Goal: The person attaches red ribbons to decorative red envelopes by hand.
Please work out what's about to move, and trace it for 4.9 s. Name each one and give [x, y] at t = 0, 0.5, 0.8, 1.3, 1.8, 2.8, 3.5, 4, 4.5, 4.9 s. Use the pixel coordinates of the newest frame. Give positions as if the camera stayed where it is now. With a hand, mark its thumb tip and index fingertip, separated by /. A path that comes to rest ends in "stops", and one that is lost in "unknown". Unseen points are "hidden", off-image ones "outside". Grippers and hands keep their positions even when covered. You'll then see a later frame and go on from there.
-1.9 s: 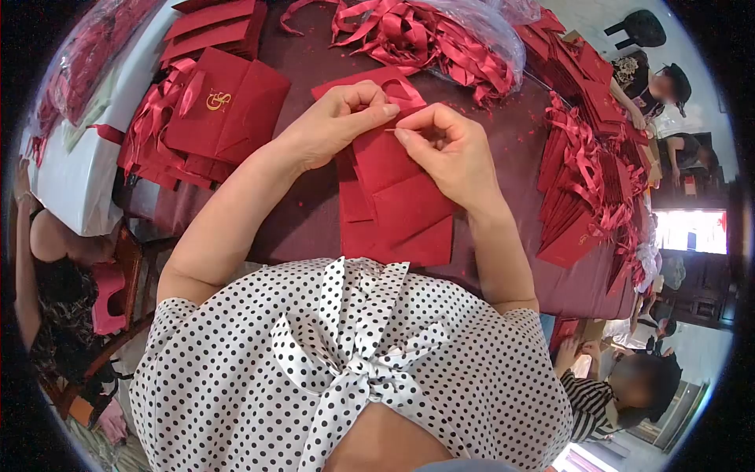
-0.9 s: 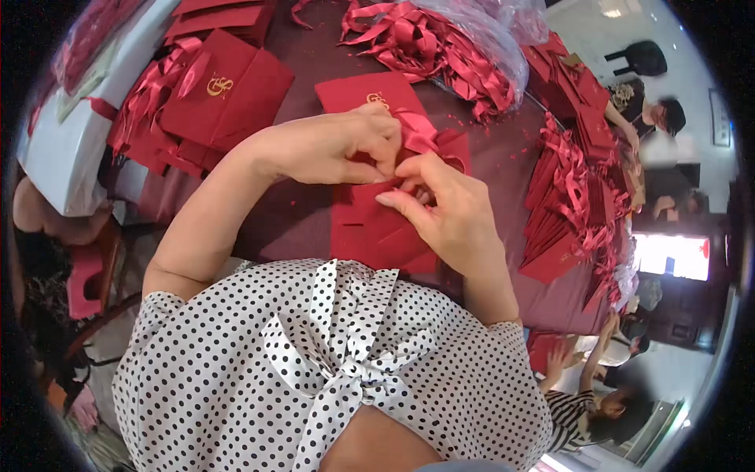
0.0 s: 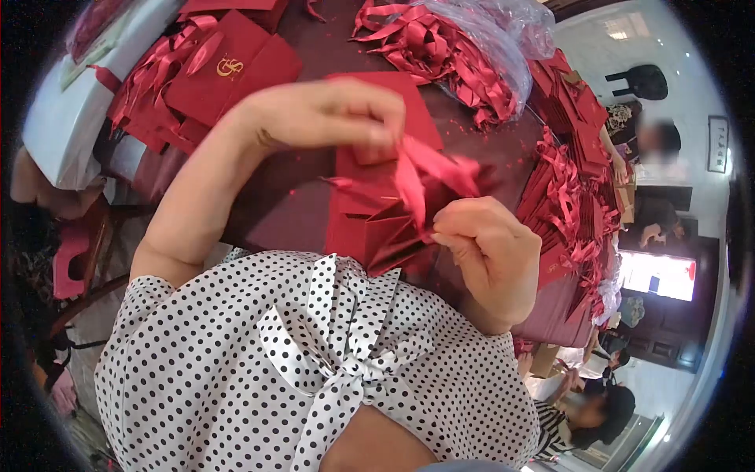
red paper gift bag with gold logo: [419, 224] [440, 172] [342, 60] [270, 72] stops
red paper gift bag with gold logo: [383, 153] [383, 153] [383, 153] [397, 135] [404, 172] [402, 174] [397, 180] [394, 176] [387, 196] [393, 183]
red satin ribbon: [413, 183] [452, 149] [343, 85] [234, 43] stops
red satin ribbon: hidden hidden hidden hidden hidden [541, 113] [448, 102] [450, 101] [455, 107] [399, 96]
left hand: [387, 145]/[378, 150] [426, 206]/[447, 135] [260, 40]/[262, 2] [350, 95]/[357, 74] [399, 146]/[392, 111] [400, 136]/[393, 123] [405, 133]/[401, 130] [401, 120]/[395, 115] [398, 145]/[406, 137] [358, 63]/[357, 55]
right hand: [436, 234]/[444, 223] [447, 182]/[466, 173] [459, 183]/[482, 152] [367, 211]/[378, 168] [458, 100]/[459, 93] [594, 119]/[591, 112] [434, 132]/[439, 128] [424, 124]/[427, 125] [417, 149]/[429, 140] [427, 146]/[440, 133]

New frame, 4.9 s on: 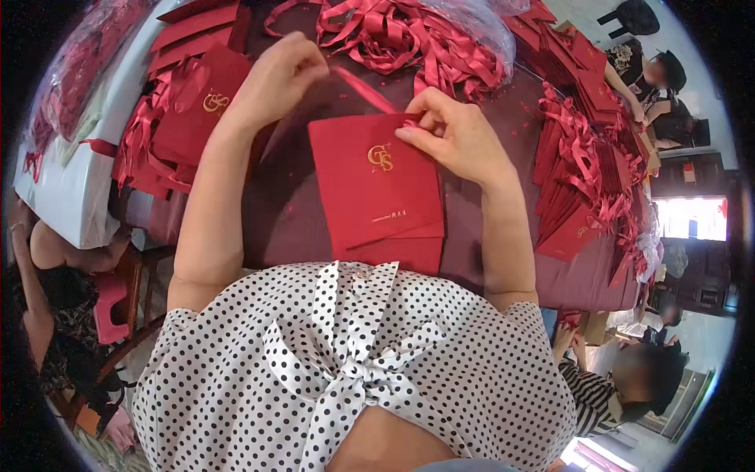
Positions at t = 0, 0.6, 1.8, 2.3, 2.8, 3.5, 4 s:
red paper gift bag with gold logo: [377, 179] [378, 165] [404, 169] [414, 182] [410, 185] [402, 193] [408, 162]
red satin ribbon: [366, 91] [427, 113] [446, 114] [430, 116] [427, 130] [449, 118] [420, 94]
left hand: [318, 71]/[315, 63] [369, 114]/[337, 111] [383, 95]/[370, 113] [397, 102]/[400, 119] [399, 109]/[395, 124] [398, 117]/[385, 123] [392, 104]/[386, 106]
right hand: [406, 133]/[417, 117] [481, 128]/[486, 108] [483, 106]/[463, 95] [403, 120]/[400, 119] [406, 130]/[408, 124] [393, 145]/[399, 137] [394, 131]/[405, 111]

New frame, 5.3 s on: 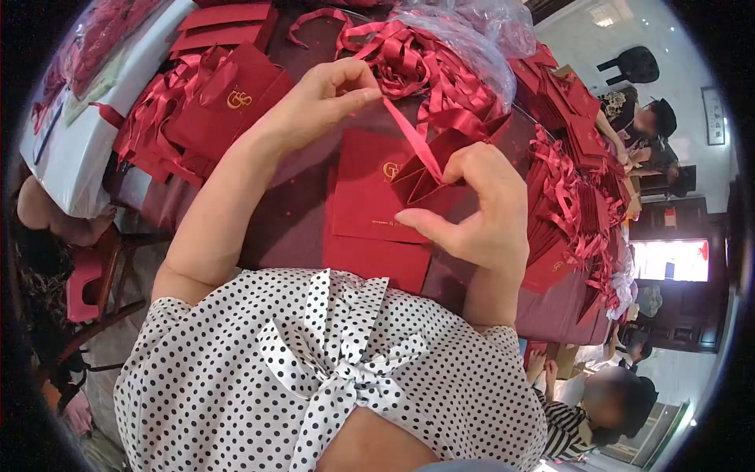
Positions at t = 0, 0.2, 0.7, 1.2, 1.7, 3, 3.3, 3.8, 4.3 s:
red paper gift bag with gold logo: [446, 159] [450, 149] [433, 139] [421, 145] [377, 201] [376, 202] [379, 203] [374, 203] [379, 205]
red satin ribbon: [410, 136] [407, 120] [392, 107] [398, 89] hidden hidden hidden hidden [322, 133]
left hand: [377, 97]/[368, 99] [379, 83]/[373, 89] [346, 46]/[351, 53] [421, 191]/[431, 167] [382, 153]/[377, 143] [388, 160]/[384, 149] [392, 149]/[390, 144] [390, 135]/[385, 144] [396, 147]/[393, 137]
right hand: [415, 206]/[457, 184] [419, 184]/[442, 167] [493, 157]/[483, 136] [476, 122]/[474, 106] [432, 139]/[427, 130] [431, 133]/[432, 133] [416, 155]/[419, 147] [403, 155]/[409, 151] [408, 155]/[414, 155]

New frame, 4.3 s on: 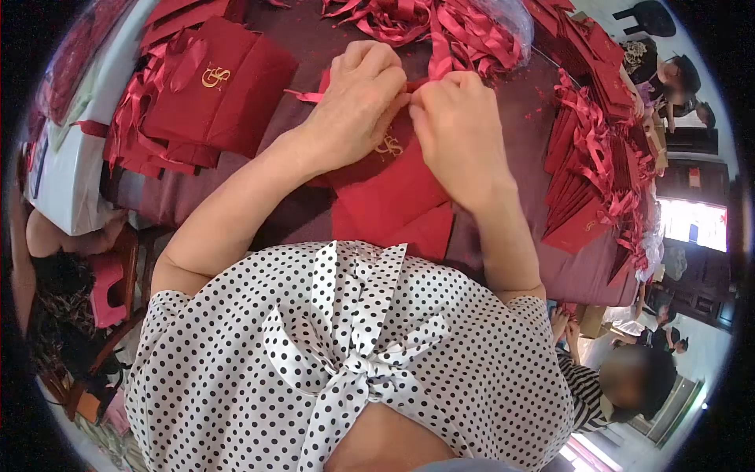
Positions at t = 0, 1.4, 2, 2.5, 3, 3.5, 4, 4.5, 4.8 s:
red paper gift bag with gold logo: [387, 168] [389, 170] [393, 183] [392, 196] [373, 166] [389, 169] [397, 147] [426, 167] [429, 165]
red satin ribbon: [309, 94] [319, 80] hidden hidden [345, 84] [359, 79] [370, 74] hidden hidden
red satin ribbon: [439, 57] [444, 52] [441, 57] [435, 60] [378, 74] [392, 88] [504, 104] [446, 142] [461, 136]
left hand: [400, 98]/[395, 88] [395, 97]/[387, 91] [393, 104]/[391, 107] [391, 132]/[386, 121] [341, 47]/[335, 39] [371, 118]/[353, 100] [373, 95]/[342, 90] [402, 93]/[397, 103] [407, 80]/[407, 91]
right hand: [414, 106]/[422, 105] [413, 106]/[415, 104] [410, 118]/[419, 106] [407, 133]/[437, 115] [414, 125]/[441, 100] [424, 111]/[437, 103] [589, 141]/[591, 123] [433, 121]/[432, 111] [438, 105]/[429, 99]

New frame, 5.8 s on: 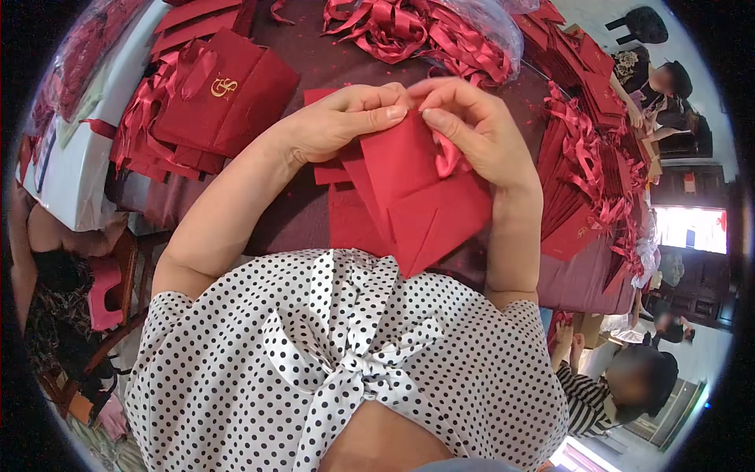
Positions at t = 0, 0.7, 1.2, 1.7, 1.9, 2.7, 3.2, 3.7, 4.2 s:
red paper gift bag with gold logo: [422, 189] [416, 171] [421, 173] [415, 175] [420, 177] [422, 175] [419, 169] [418, 172] [407, 171]
red satin ribbon: [446, 153] [438, 143] [447, 146] [449, 150] [450, 148] [418, 101] [424, 95] [435, 96] [434, 95]
left hand: [407, 109]/[410, 123] [400, 137]/[405, 122] [403, 132]/[406, 117] [402, 111]/[402, 113] [400, 100]/[405, 107] [401, 117]/[395, 120] [403, 105]/[393, 113] [407, 112]/[395, 116] [404, 110]/[396, 107]
right hand: [428, 110]/[426, 103] [418, 113]/[418, 110] [425, 113]/[424, 109] [426, 112]/[425, 114] [428, 112]/[428, 115] [425, 118]/[424, 114] [429, 110]/[433, 105] [424, 127]/[432, 124] [412, 128]/[422, 124]

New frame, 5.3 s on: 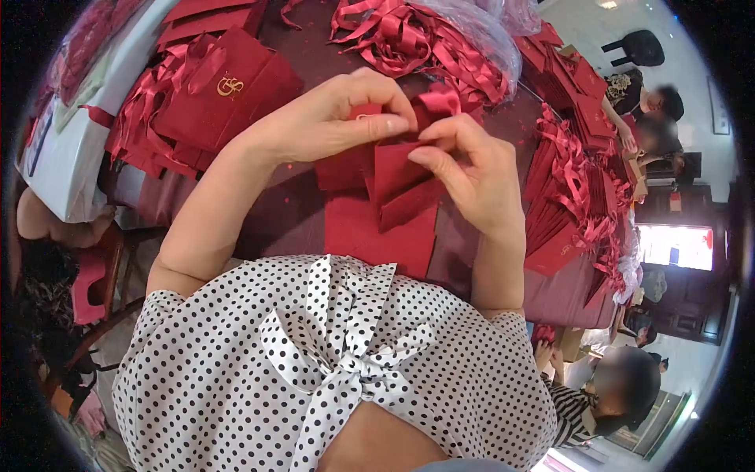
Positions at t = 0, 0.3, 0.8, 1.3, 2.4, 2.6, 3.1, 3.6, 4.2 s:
red paper gift bag with gold logo: [407, 171] [392, 186] [429, 194] [439, 196] [454, 162] [458, 154] [429, 148] [407, 158] [456, 145]
red satin ribbon: [441, 101] [414, 105] [454, 128] [462, 128] [444, 75] [460, 102] [425, 105] [398, 107] [431, 81]
red satin ribbon: [420, 123] [401, 149] [412, 153] [423, 160] [422, 102] [410, 106] [401, 150] [374, 171] [428, 145]
left hand: [401, 128]/[400, 130] [370, 180]/[372, 167] [359, 119]/[356, 122] [369, 96]/[367, 108] [331, 33]/[346, 38] [332, 36]/[342, 24] [407, 156]/[392, 135] [359, 94]/[344, 100] [346, 94]/[390, 92]
right hand: [415, 151]/[427, 137] [390, 183]/[404, 164] [428, 208]/[451, 190] [437, 230]/[460, 200] [456, 202]/[481, 174] [451, 199]/[477, 171] [415, 211]/[436, 181] [417, 209]/[441, 179] [458, 184]/[483, 158]

